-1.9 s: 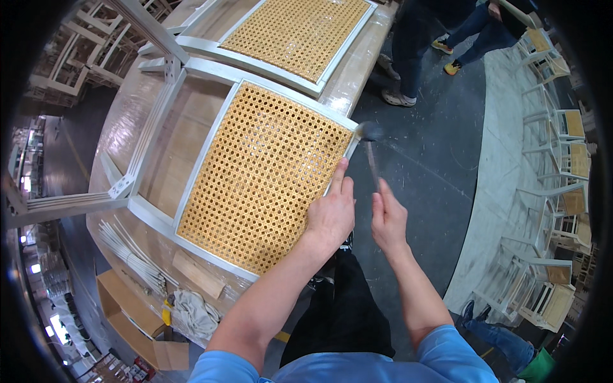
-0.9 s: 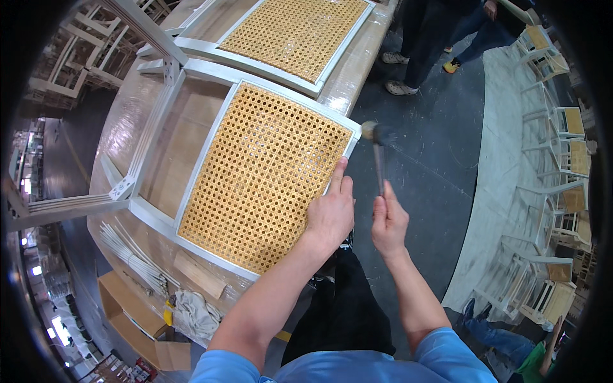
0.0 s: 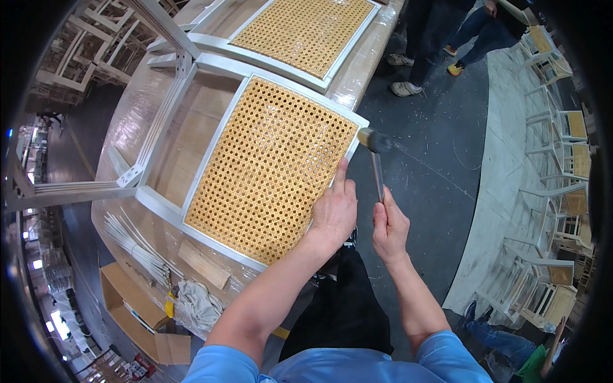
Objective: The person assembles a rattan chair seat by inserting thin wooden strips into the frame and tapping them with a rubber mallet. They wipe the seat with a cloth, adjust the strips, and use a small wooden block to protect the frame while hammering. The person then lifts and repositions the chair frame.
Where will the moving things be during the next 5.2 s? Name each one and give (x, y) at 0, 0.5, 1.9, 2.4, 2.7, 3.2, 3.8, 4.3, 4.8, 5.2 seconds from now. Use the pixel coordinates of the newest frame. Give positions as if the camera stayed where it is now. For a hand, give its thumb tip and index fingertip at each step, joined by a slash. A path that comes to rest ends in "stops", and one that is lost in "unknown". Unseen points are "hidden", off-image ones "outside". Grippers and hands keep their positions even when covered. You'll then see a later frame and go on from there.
rubber mallet with black and yellow head: (377, 167) (362, 178) (388, 144) (377, 159) (368, 163) (355, 190) (355, 207) (344, 219) (338, 238) (321, 267)
left hand: (353, 200)/(344, 188) (348, 219)/(337, 203) (345, 217)/(335, 200) (345, 216)/(335, 198) (345, 229)/(333, 205) (345, 228)/(331, 207) (337, 249)/(323, 228) (299, 272)/(305, 272) stops
right hand: (375, 205)/(378, 185) (370, 211)/(371, 193) (388, 179)/(392, 162) (378, 196)/(382, 178) (374, 198)/(377, 180) (365, 227)/(366, 208) (360, 242)/(362, 223) (353, 253)/(354, 235) (347, 272)/(347, 254) (337, 292)/(334, 276)

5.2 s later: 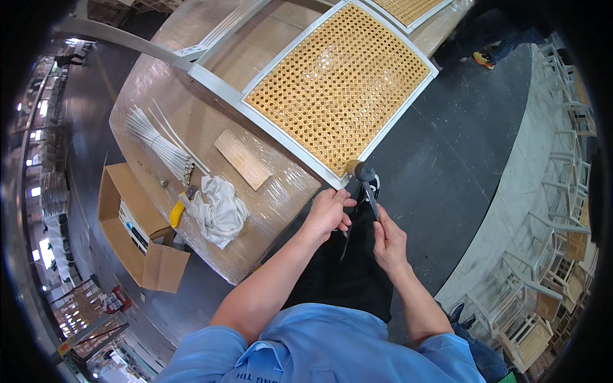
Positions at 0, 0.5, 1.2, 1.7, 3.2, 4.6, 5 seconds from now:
rubber mallet with black and yellow head: (369, 191) (354, 204) (354, 191) (347, 189) (474, 156) (446, 99) (442, 97)
white cloth rag: (217, 210) (217, 210) (217, 210) (210, 209) (366, 110) (406, 99) (408, 99)
left hand: (342, 190)/(347, 197) (343, 198)/(349, 199) (333, 210)/(336, 190) (237, 216)/(225, 204) (384, 132)/(385, 120) (402, 126)/(409, 114) (407, 125)/(412, 114)
right hand: (379, 223)/(380, 204) (370, 234)/(368, 213) (367, 221)/(365, 202) (364, 217)/(360, 200) (483, 183)/(478, 171) (451, 131)/(452, 118) (448, 125)/(450, 109)

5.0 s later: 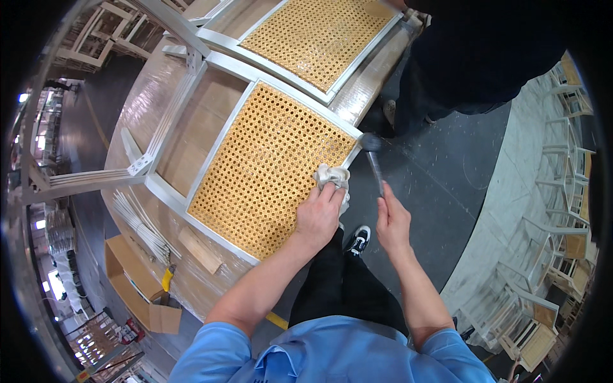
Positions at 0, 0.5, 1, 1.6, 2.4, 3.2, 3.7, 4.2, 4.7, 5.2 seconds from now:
rubber mallet with black and yellow head: (374, 166) (404, 169) (425, 219) (338, 230) (342, 215) (394, 243) (387, 250) (294, 282) (292, 282) (290, 289)
white cloth rag: (332, 179) (353, 160) (332, 191) (271, 272) (269, 265) (357, 153) (293, 250) (260, 288) (263, 283) (264, 281)
left hand: (336, 203)/(342, 190) (352, 187)/(364, 167) (323, 212)/(333, 194) (269, 279)/(273, 266) (274, 276)/(279, 264) (355, 157)/(362, 147) (294, 254)/(300, 243) (268, 281)/(269, 267) (272, 273)/(273, 263) (270, 273)/(272, 264)
right hand: (380, 198)/(384, 178) (401, 206)/(405, 190) (423, 252)/(425, 236) (346, 261)/(349, 246) (331, 245)/(341, 229) (384, 273)/(393, 260) (374, 282)/(382, 268) (293, 312)/(299, 299) (294, 311)/(301, 297) (288, 312)/(294, 300)

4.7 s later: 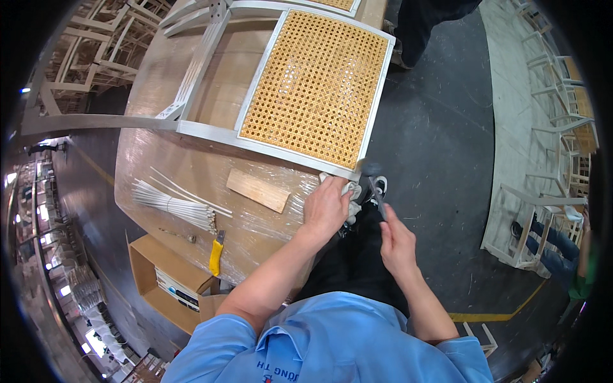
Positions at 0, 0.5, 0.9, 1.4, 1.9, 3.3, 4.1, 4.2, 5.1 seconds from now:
rubber mallet with black and yellow head: (375, 190) (377, 196) (408, 197) (424, 199) (455, 161) (397, 168) (426, 175) (425, 179) (454, 205)
white cloth rag: (347, 196) (347, 194) (361, 184) (369, 145) (386, 47) (287, 258) stops
small wooden block: (258, 191) (258, 191) (258, 191) (258, 191) (258, 191) (258, 191) (258, 191) (261, 189) (296, 214)
left hand: (349, 192)/(346, 180) (346, 193)/(344, 182) (358, 175)/(357, 167) (376, 103)/(375, 98) (394, 54)/(397, 46) (341, 182)/(336, 190) (244, 183)/(219, 189) (251, 173)/(226, 181) (288, 194)/(259, 181)
right hand: (388, 224)/(390, 204) (383, 227)/(385, 208) (407, 231)/(408, 213) (423, 230)/(425, 216) (457, 189)/(456, 180) (372, 193)/(381, 193) (407, 201)/(414, 202) (408, 205)/(414, 207) (441, 237)/(446, 236)

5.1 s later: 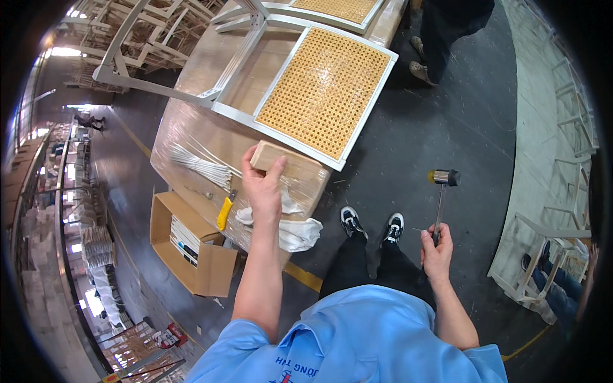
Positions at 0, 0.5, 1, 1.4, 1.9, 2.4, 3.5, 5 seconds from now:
rubber mallet with black and yellow head: (441, 201) (446, 213) (431, 207) (420, 184) (411, 157) (389, 154) (401, 134) (437, 137)
small wooden block: (275, 159) (338, 160) (337, 176) (327, 177) (342, 162) (339, 165) (335, 169) (371, 146)
left hand: (284, 159)/(265, 147) (333, 163)/(324, 146) (333, 173)/(318, 159) (336, 182)/(328, 163) (343, 180)/(332, 164) (347, 173)/(330, 160) (343, 175)/(327, 164) (364, 171)/(346, 153)
right hand: (424, 231)/(430, 231) (432, 242)/(437, 241) (421, 238)/(425, 238) (415, 218)/(418, 216) (425, 185)/(427, 179) (423, 161)/(408, 153) (432, 150)/(418, 139) (459, 164)/(451, 148)

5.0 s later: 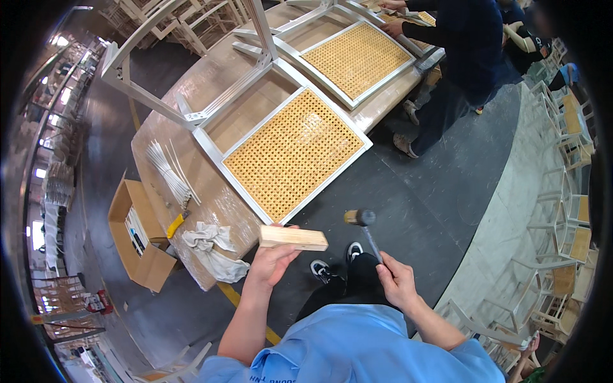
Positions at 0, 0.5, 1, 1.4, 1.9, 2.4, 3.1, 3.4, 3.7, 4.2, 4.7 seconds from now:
rubber mallet with black and yellow head: (369, 237) (419, 189) (420, 216) (401, 240) (404, 227) (417, 165) (440, 153) (438, 177) (426, 166) (422, 159) (410, 201)
small wooden block: (293, 238) (355, 138) (379, 132) (380, 134) (380, 137) (379, 136) (375, 124) (381, 130) (381, 138) (369, 125) (350, 154)
left hand: (291, 246)/(284, 224) (367, 138)/(358, 128) (379, 141)/(384, 129) (379, 142)/(385, 132) (378, 146)/(384, 135) (379, 146)/(383, 134) (376, 133)/(379, 119) (382, 139)/(386, 127) (378, 146)/(386, 133) (372, 132)/(371, 118) (356, 160)/(358, 144)
right hand: (378, 267)/(378, 251) (425, 217)/(421, 206) (415, 239)/(413, 230) (392, 261)/(392, 252) (394, 249)/(396, 238) (405, 204)/(411, 189) (432, 190)/(436, 175) (424, 207)/(429, 193) (415, 199)/(421, 186) (413, 196)/(417, 181) (406, 227)/(408, 216)

